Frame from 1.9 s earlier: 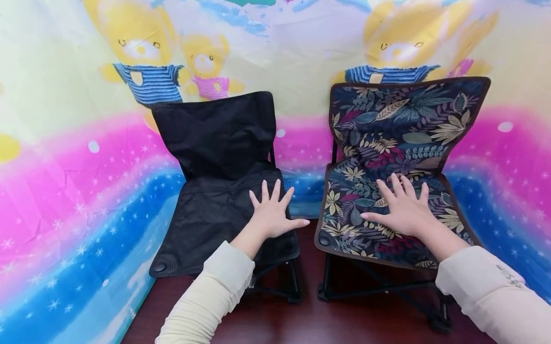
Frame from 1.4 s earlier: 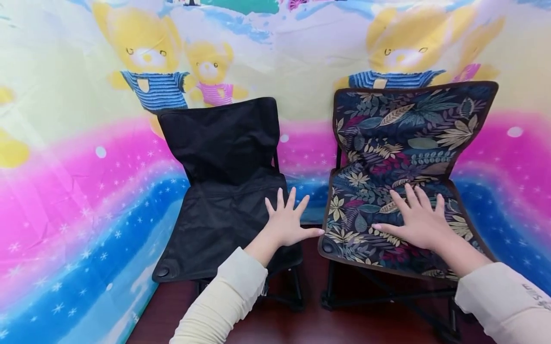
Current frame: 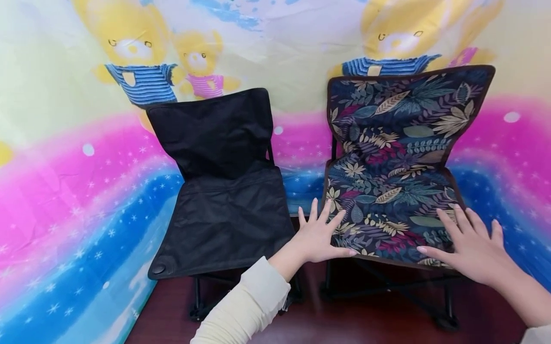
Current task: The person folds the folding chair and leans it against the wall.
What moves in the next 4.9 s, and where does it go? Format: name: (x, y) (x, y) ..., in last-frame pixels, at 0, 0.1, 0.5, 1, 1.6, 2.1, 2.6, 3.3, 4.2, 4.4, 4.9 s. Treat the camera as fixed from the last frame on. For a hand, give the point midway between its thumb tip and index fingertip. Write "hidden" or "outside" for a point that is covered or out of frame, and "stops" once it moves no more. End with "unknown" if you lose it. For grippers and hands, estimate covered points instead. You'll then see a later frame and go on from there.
right hand: (435, 227) (437, 230) (445, 243) (456, 255) (463, 266) (470, 269) (475, 265) (492, 264) (492, 253) (492, 252) (487, 254)

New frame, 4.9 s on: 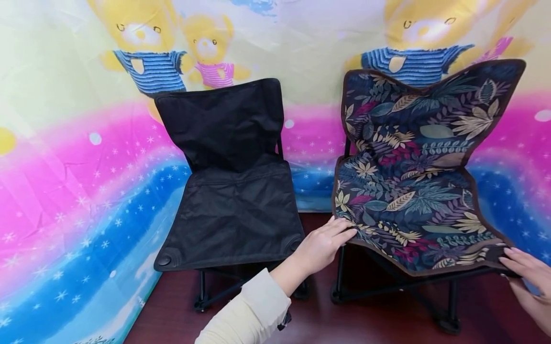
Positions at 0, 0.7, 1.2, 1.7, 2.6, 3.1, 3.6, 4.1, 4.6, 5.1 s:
leaf-patterned folding chair: (412, 177) (409, 177) (406, 178) (404, 178) (401, 179) stops
left hand: (354, 237) (361, 230) (365, 227) (368, 224) (374, 219) (377, 218) (381, 218) (386, 219) (389, 219) (394, 220)
right hand: (511, 268) (499, 252) (484, 241) (478, 237) (464, 229) (458, 227) (453, 224) (449, 223) (445, 222) (443, 219)

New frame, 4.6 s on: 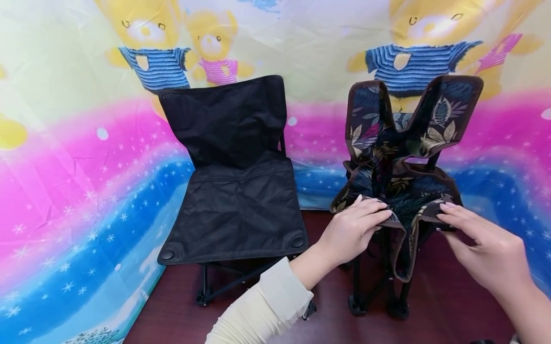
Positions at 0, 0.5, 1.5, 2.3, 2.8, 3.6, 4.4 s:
right hand: (446, 223) (444, 220) (429, 216) (426, 213) stops

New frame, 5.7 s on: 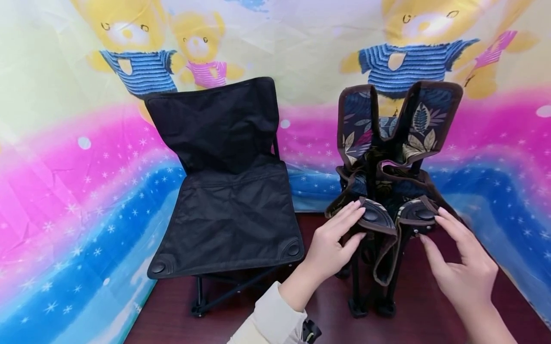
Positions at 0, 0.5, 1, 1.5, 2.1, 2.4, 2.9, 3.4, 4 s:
left hand: (367, 222) (358, 230) (353, 244) (352, 256) (353, 267) (354, 269) (354, 274) (353, 276) (358, 273)
right hand: (436, 226) (441, 236) (432, 251) (427, 257) (418, 267) (415, 270) (412, 278) (407, 279) (401, 275)

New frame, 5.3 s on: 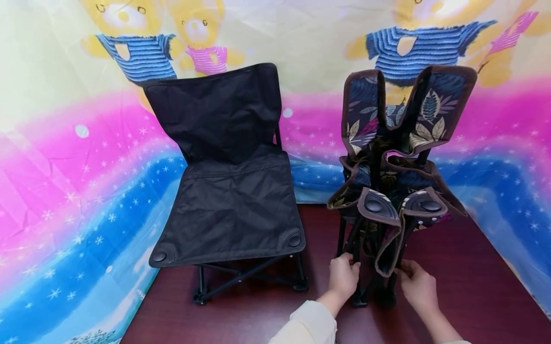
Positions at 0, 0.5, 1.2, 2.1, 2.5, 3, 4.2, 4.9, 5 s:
leaf-patterned folding chair: (394, 173) (393, 172) (390, 168) (386, 163) (386, 161) (384, 157) (381, 152) stops
left hand: (363, 263) (362, 262) (359, 254) (356, 245) (355, 242) (356, 238) (358, 230) unknown
right hand: (402, 266) (402, 265) (398, 260) (394, 251) (392, 248) (392, 242) (394, 232) stops

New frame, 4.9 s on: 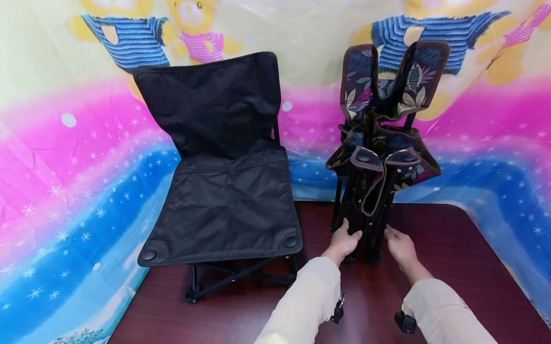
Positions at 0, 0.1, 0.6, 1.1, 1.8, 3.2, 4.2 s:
right hand: (392, 227) (392, 227) (392, 226) (392, 225) (391, 225) (388, 232) (373, 238)

